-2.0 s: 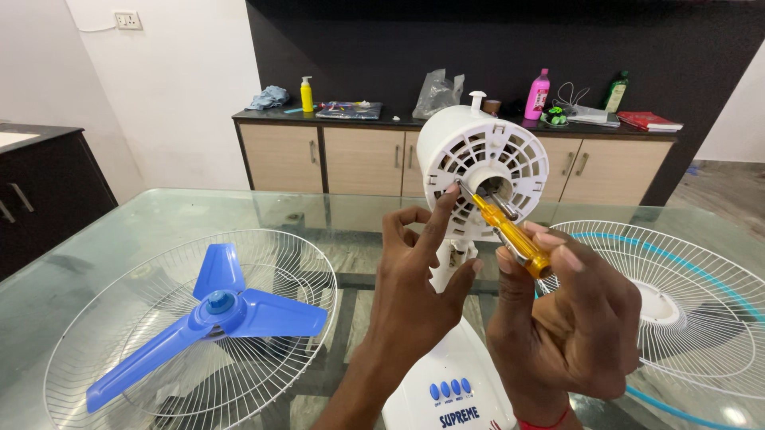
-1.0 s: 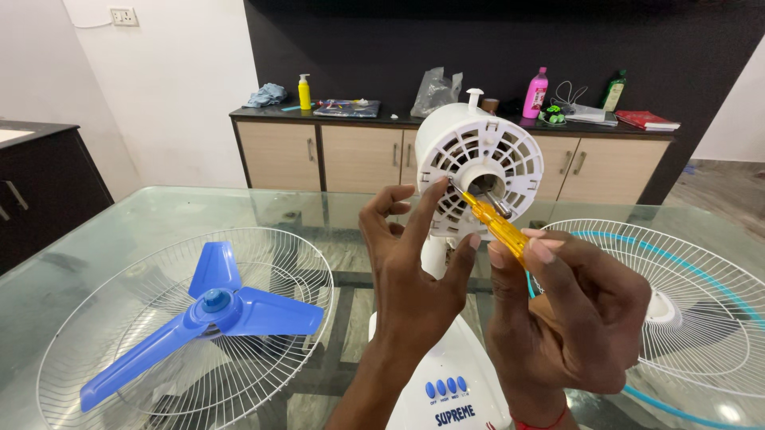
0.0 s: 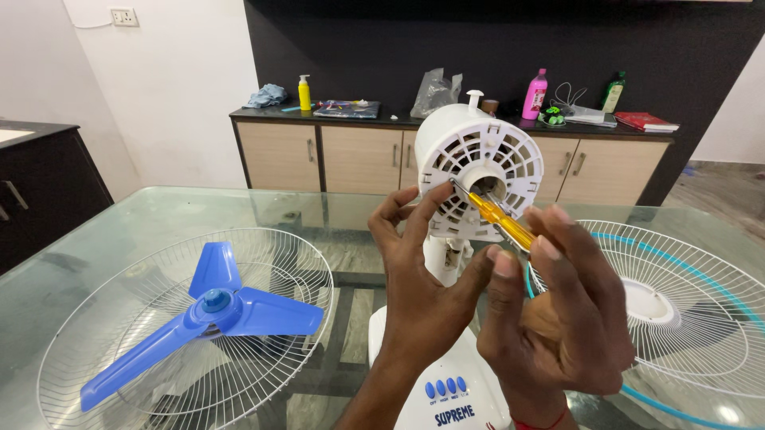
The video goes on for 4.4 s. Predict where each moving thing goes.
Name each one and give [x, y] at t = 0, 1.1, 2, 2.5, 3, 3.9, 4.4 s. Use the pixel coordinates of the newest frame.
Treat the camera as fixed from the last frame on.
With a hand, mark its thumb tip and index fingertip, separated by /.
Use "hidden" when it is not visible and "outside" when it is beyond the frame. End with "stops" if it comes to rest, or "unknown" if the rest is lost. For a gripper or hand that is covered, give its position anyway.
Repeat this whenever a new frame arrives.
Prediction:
yellow-handled screwdriver: [498, 219] [499, 229] [508, 226] [503, 221] [506, 227] [501, 236] [491, 230]
right hand: [503, 256]/[533, 247] [493, 260]/[541, 249] [511, 253]/[553, 240] [505, 253]/[550, 245] [518, 254]/[569, 242] [502, 260]/[539, 256] [513, 258]/[522, 255]

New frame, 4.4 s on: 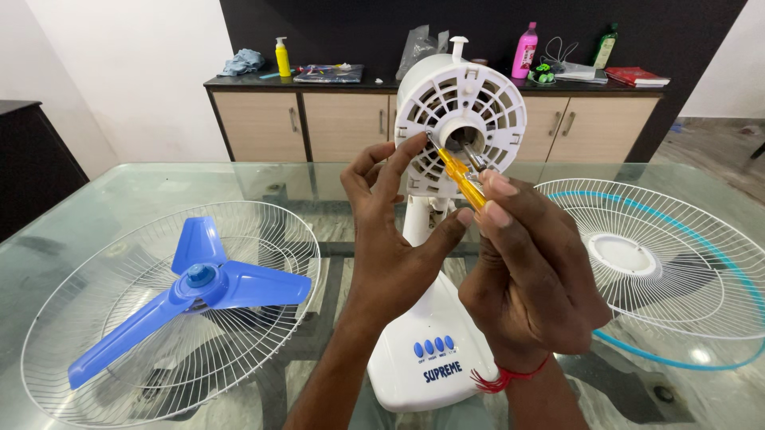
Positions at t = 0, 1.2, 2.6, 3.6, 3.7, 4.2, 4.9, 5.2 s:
right hand: [486, 210]/[494, 204] [470, 211]/[485, 199] [433, 231]/[457, 216] [447, 217]/[473, 208] [455, 215]/[471, 207] [447, 215]/[466, 205] [456, 214]/[474, 208] [449, 220]/[471, 208]

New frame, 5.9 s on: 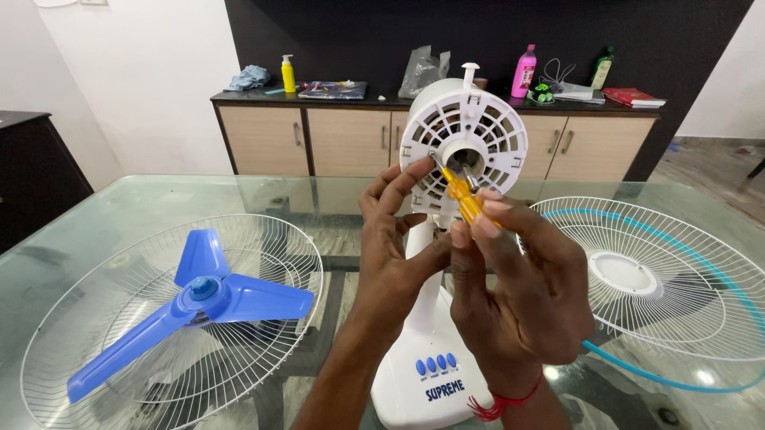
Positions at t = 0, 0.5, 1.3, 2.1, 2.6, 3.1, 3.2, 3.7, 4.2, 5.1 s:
yellow-handled screwdriver: [463, 197] [454, 189] [451, 192] [527, 191] [533, 238] [505, 268] [506, 268] [534, 266] [529, 278] [509, 305]
small metal screw: [434, 155] [430, 151] [426, 163] [428, 169] [422, 207] [444, 242] [445, 245] [479, 254] hidden hidden
left hand: [463, 244]/[428, 163] [438, 197]/[417, 160] [427, 162]/[417, 153] [433, 178]/[413, 171] [423, 217]/[413, 208] [432, 245]/[437, 219] [429, 248]/[425, 214] [427, 238]/[410, 220] [428, 316]/[409, 286] [442, 303]/[410, 265]
right hand: [458, 231]/[479, 218] [459, 229]/[473, 216] [475, 226]/[476, 219] [565, 191]/[563, 166] [544, 204]/[532, 189] [450, 256]/[462, 215] [451, 257]/[462, 219] [489, 272]/[490, 250] [513, 291]/[514, 282] [501, 342]/[506, 327]

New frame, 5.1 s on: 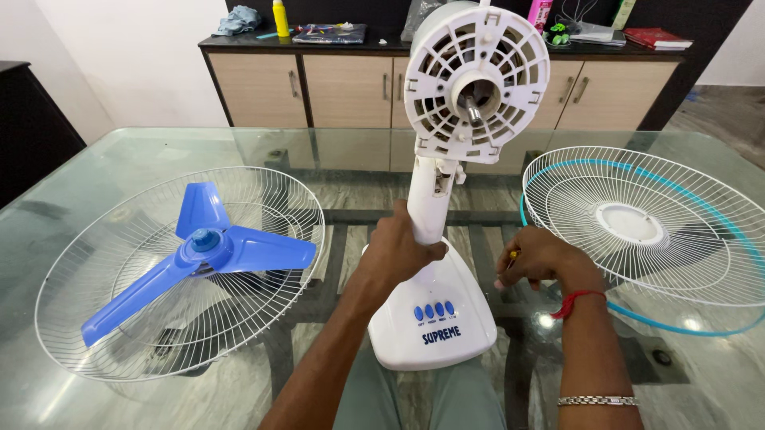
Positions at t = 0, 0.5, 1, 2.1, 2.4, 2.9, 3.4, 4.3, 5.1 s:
yellow-handled screwdriver: [513, 256] [499, 262] [549, 253] [565, 216] [505, 199] [566, 145] [585, 157] [568, 165] [584, 149]
left hand: [444, 253]/[411, 215] [444, 254]/[409, 215] [444, 253]/[408, 213] [445, 253]/[409, 212] [445, 253]/[409, 210] [440, 247]/[408, 202] [423, 167]/[364, 97] [414, 150]/[387, 91] [416, 151]/[402, 125]
right hand: [503, 292]/[508, 277] [496, 292]/[502, 286] [543, 278]/[550, 278] [544, 214]/[545, 199] [501, 211]/[498, 190] [537, 151]/[540, 140] [521, 130]/[540, 98] [505, 150]/[537, 81] [549, 112]/[541, 96]

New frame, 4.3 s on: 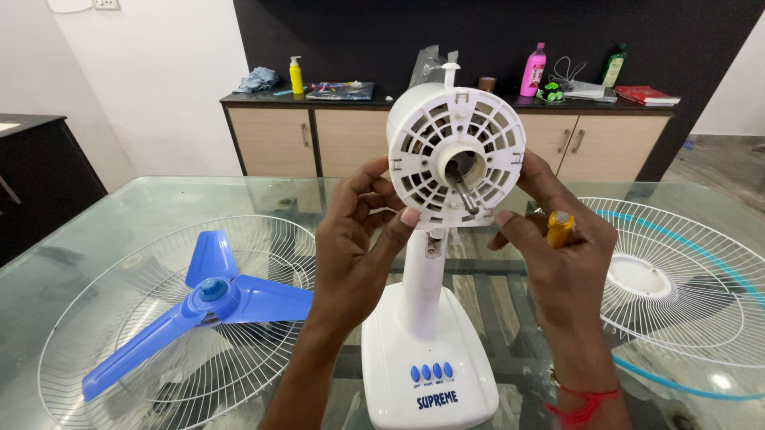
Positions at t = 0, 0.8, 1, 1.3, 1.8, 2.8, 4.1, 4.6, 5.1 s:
yellow-handled screwdriver: [558, 232] [572, 217] [603, 239] [631, 238] [585, 173] [549, 243] [567, 250] [534, 269] [525, 281]
left hand: [416, 217]/[392, 164] [418, 216]/[405, 192] [418, 218]/[400, 191] [424, 220]/[399, 190] [428, 225]/[405, 204] [444, 267]/[426, 232] [418, 221]/[393, 203] [417, 218]/[392, 207] [443, 225]/[395, 207]
right hand: [500, 216]/[526, 157] [538, 184]/[531, 168] [632, 187]/[568, 189] [698, 206]/[595, 230] [605, 191]/[585, 152] [485, 219]/[527, 207] [540, 229]/[542, 220] [492, 240]/[503, 237] [490, 243]/[502, 243]

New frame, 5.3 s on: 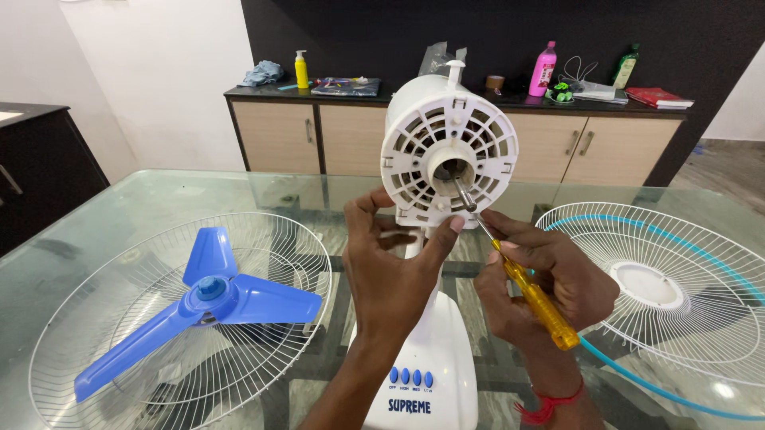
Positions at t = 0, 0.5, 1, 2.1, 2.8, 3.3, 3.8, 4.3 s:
yellow-handled screwdriver: [530, 288] [523, 299] [521, 298] [519, 296] [511, 301] [512, 297] [481, 308] [532, 258]
left hand: [459, 221]/[398, 197] [472, 221]/[404, 190] [461, 225]/[396, 198] [453, 224]/[373, 168] [454, 225]/[423, 184] [448, 225]/[427, 193] [449, 222]/[424, 191] [448, 223]/[411, 183]
right hand: [494, 247]/[510, 246] [490, 257]/[506, 262] [486, 255]/[499, 258] [485, 257]/[496, 259] [476, 263]/[495, 263] [474, 251]/[492, 260] [446, 258]/[470, 272] [497, 237]/[503, 237]

